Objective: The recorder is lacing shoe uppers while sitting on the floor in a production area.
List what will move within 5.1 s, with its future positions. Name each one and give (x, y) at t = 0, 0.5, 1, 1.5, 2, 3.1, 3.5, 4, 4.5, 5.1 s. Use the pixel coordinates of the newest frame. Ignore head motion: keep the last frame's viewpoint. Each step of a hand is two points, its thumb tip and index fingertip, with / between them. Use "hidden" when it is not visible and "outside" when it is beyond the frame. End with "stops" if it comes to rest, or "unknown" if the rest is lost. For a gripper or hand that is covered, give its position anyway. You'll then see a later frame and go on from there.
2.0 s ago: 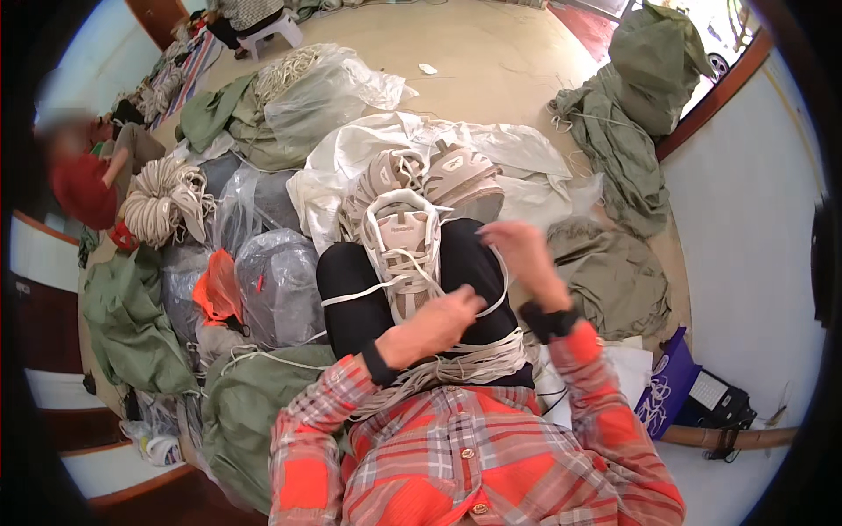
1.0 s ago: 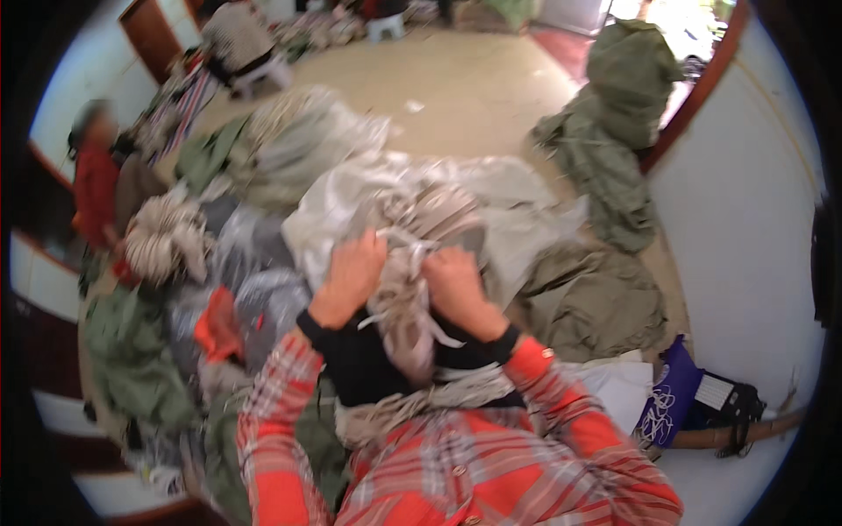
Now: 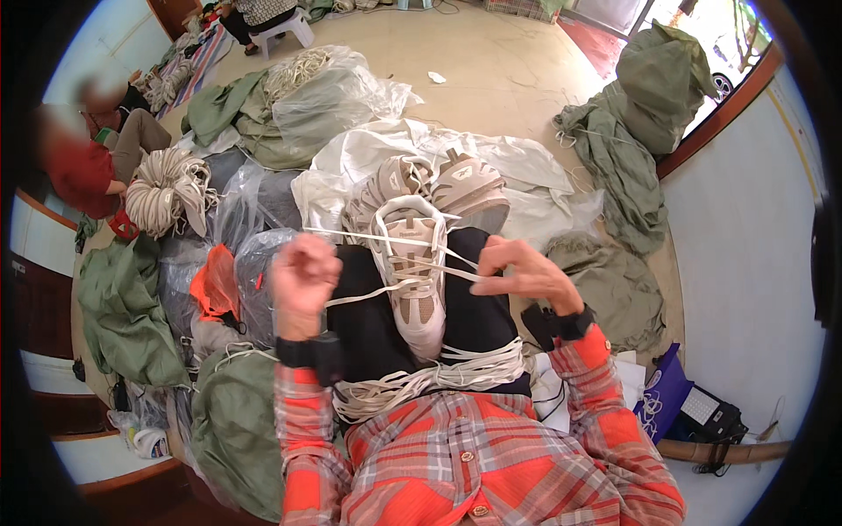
flat white shoelace: (408, 259) (347, 244) (395, 279) (401, 271) (402, 270) (408, 260) (405, 265) (392, 277) (390, 275) (385, 269)
left hand: (298, 241)/(301, 251) (133, 241)/(141, 230) (366, 248)/(368, 243) (385, 244)/(376, 245) (392, 242)/(382, 256) (357, 268)/(350, 268) (371, 272)/(361, 260) (346, 275)/(343, 281) (334, 264)/(333, 264) (326, 255)/(324, 255)
right hand: (480, 289)/(483, 283) (409, 257)/(409, 250) (409, 289)/(400, 276) (416, 244)/(414, 240) (397, 242)/(397, 236) (475, 186)/(466, 185) (475, 195)/(469, 192) (447, 256)/(442, 255) (424, 286)/(434, 276) (407, 282)/(421, 269)

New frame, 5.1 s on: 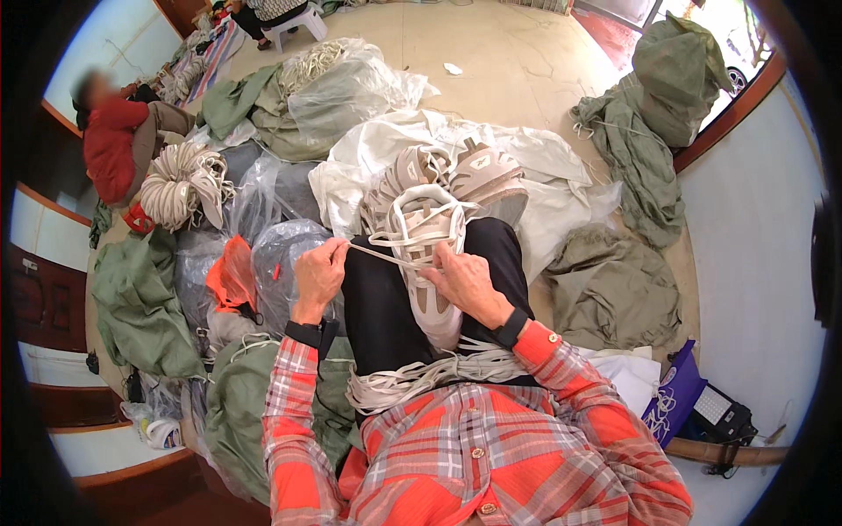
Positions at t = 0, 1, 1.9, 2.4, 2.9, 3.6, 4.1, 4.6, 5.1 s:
flat white shoelace: (405, 259) (420, 259) (314, 307) (301, 339) (335, 364) (421, 304) (420, 294) (419, 286) (430, 270)
left hand: (345, 245)/(343, 245) (397, 259)/(390, 256) (218, 341)/(219, 340) (172, 420)/(171, 428) (244, 286)/(250, 284) (408, 273)/(406, 276) (401, 269)/(398, 274) (414, 269)/(407, 274) (425, 281)/(420, 272)
right hand: (427, 272)/(441, 259) (447, 277)/(446, 275) (405, 279)/(418, 287) (397, 278)/(411, 286) (396, 386)/(397, 378) (429, 290)/(419, 271) (424, 267)/(427, 273) (424, 271)/(429, 266) (464, 210)/(451, 201)

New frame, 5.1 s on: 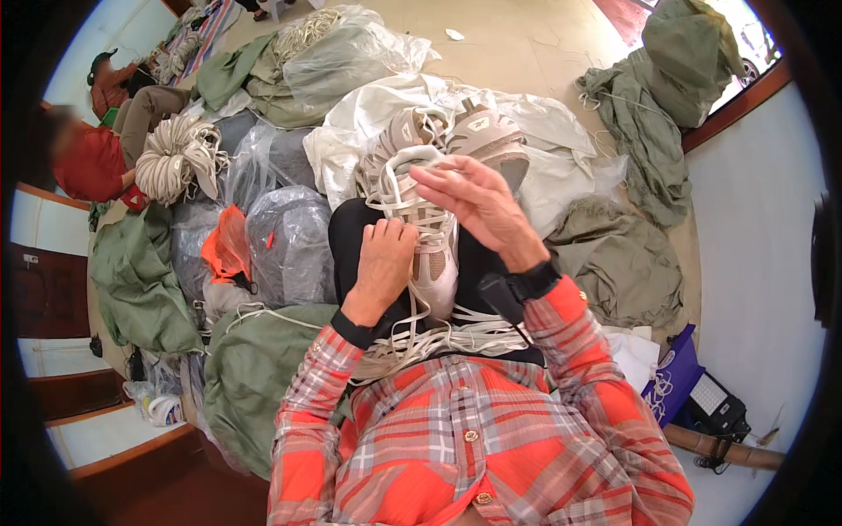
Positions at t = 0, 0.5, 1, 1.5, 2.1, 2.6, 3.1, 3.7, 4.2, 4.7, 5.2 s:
flat white shoelace: (420, 237) (423, 224) (514, 239) (440, 227) (442, 226) (441, 228) (429, 228) (386, 225) (330, 241) (321, 239) (326, 233)
left hand: (416, 248)/(411, 239) (397, 236)/(391, 245) (403, 245)/(396, 230) (411, 234)/(411, 219) (427, 236)/(436, 223) (435, 220)/(436, 220) (391, 234)/(392, 226) (166, 248)/(164, 240) (82, 293)/(79, 278) (88, 272)/(90, 256) (78, 265)/(77, 250)
right hand: (455, 173)/(441, 163) (558, 148)/(545, 138) (765, 247)/(767, 240) (469, 220)/(468, 217) (452, 228)/(453, 224) (453, 227)/(458, 227) (439, 246)/(452, 241) (471, 289)/(477, 279) (424, 233)/(421, 220) (444, 236)/(448, 228) (421, 227)/(421, 221)

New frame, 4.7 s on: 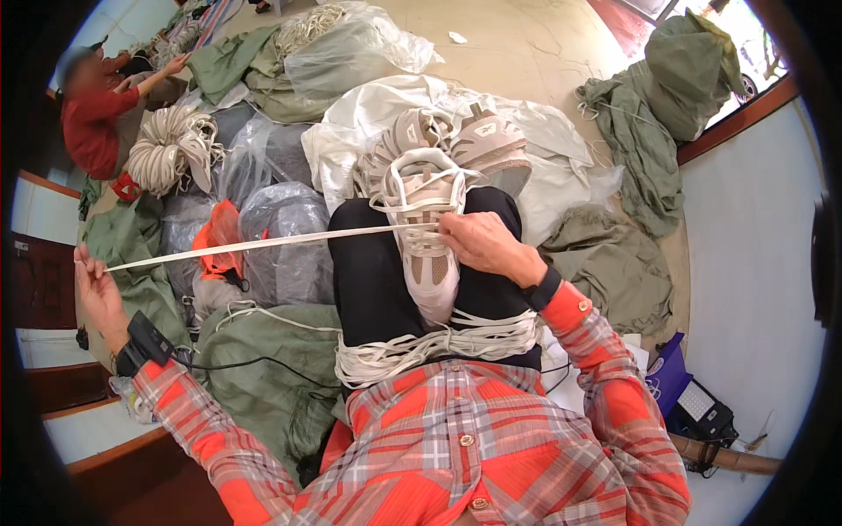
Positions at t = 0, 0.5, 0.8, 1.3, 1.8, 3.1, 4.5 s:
flat white shoelace: (322, 237) (326, 231) (399, 264) (400, 246) (400, 238) (494, 213) (380, 224)
left hand: (78, 263)/(80, 246) (68, 255)/(67, 240) (296, 226)/(302, 222) (392, 222)/(386, 222) (391, 222)/(387, 226) (394, 249)/(401, 237) (272, 257)/(279, 238)
right hand: (447, 239)/(451, 230) (424, 229)/(425, 223) (393, 288)/(392, 283) (417, 240)/(411, 223) (416, 226)/(406, 214) (715, 216)/(711, 207) (553, 177)/(547, 178)

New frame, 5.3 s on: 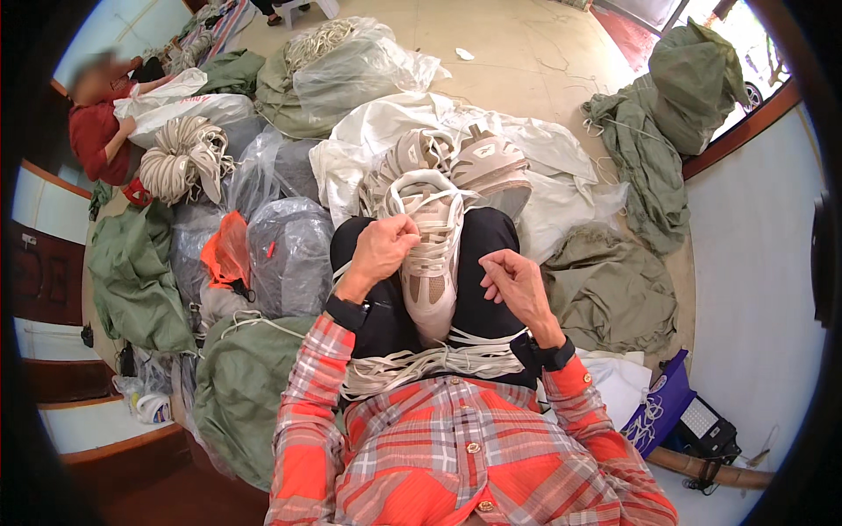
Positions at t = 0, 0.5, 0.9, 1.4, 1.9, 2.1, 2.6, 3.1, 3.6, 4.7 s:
flat white shoelace: (418, 239) (423, 235) (420, 224) (438, 241) (439, 236) (470, 238) (460, 258) (453, 250) (453, 245) (436, 226)
left hand: (415, 237)/(412, 237) (420, 236)/(419, 217) (429, 232)/(414, 211) (426, 325)/(416, 318) (374, 270)/(378, 258) (384, 238)/(387, 223) (501, 305)/(504, 296) (438, 241)/(437, 227) (427, 245)/(443, 226) (399, 204)/(399, 194)
right hand: (487, 262)/(483, 264) (450, 245)/(442, 233) (438, 240)/(425, 221) (552, 276)/(544, 259) (528, 240)/(535, 251) (641, 254)/(640, 261) (569, 223)/(563, 215) (463, 239)/(463, 237) (464, 236)/(463, 238) (443, 246)/(457, 245)

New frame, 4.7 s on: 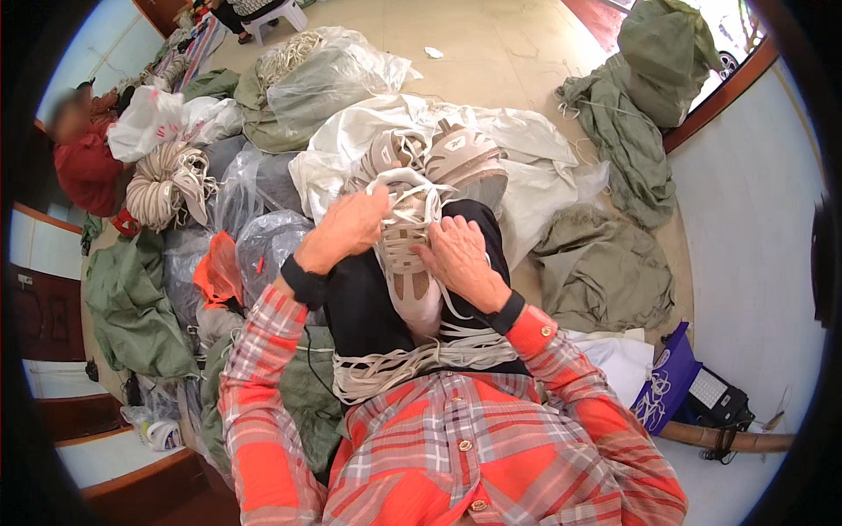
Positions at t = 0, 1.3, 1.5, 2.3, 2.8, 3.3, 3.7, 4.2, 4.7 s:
flat white shoelace: (414, 224) (385, 271) (393, 255) (391, 249) (388, 226) (403, 229) (435, 203) (467, 203) (446, 236)
left hand: (376, 206)/(376, 196) (316, 265)/(327, 264) (375, 252)/(375, 253) (378, 228)/(373, 242) (284, 255)/(299, 248) (368, 243)/(374, 240) (374, 236)/(382, 229) (421, 217)/(426, 207) (449, 237)/(445, 236)
right hand: (423, 242)/(437, 239) (376, 249)/(381, 242) (379, 199)/(381, 192) (392, 222)/(385, 224) (448, 181)/(454, 183) (547, 134)/(541, 128) (626, 140)/(622, 128) (672, 160)/(662, 155) (460, 244)/(454, 241)

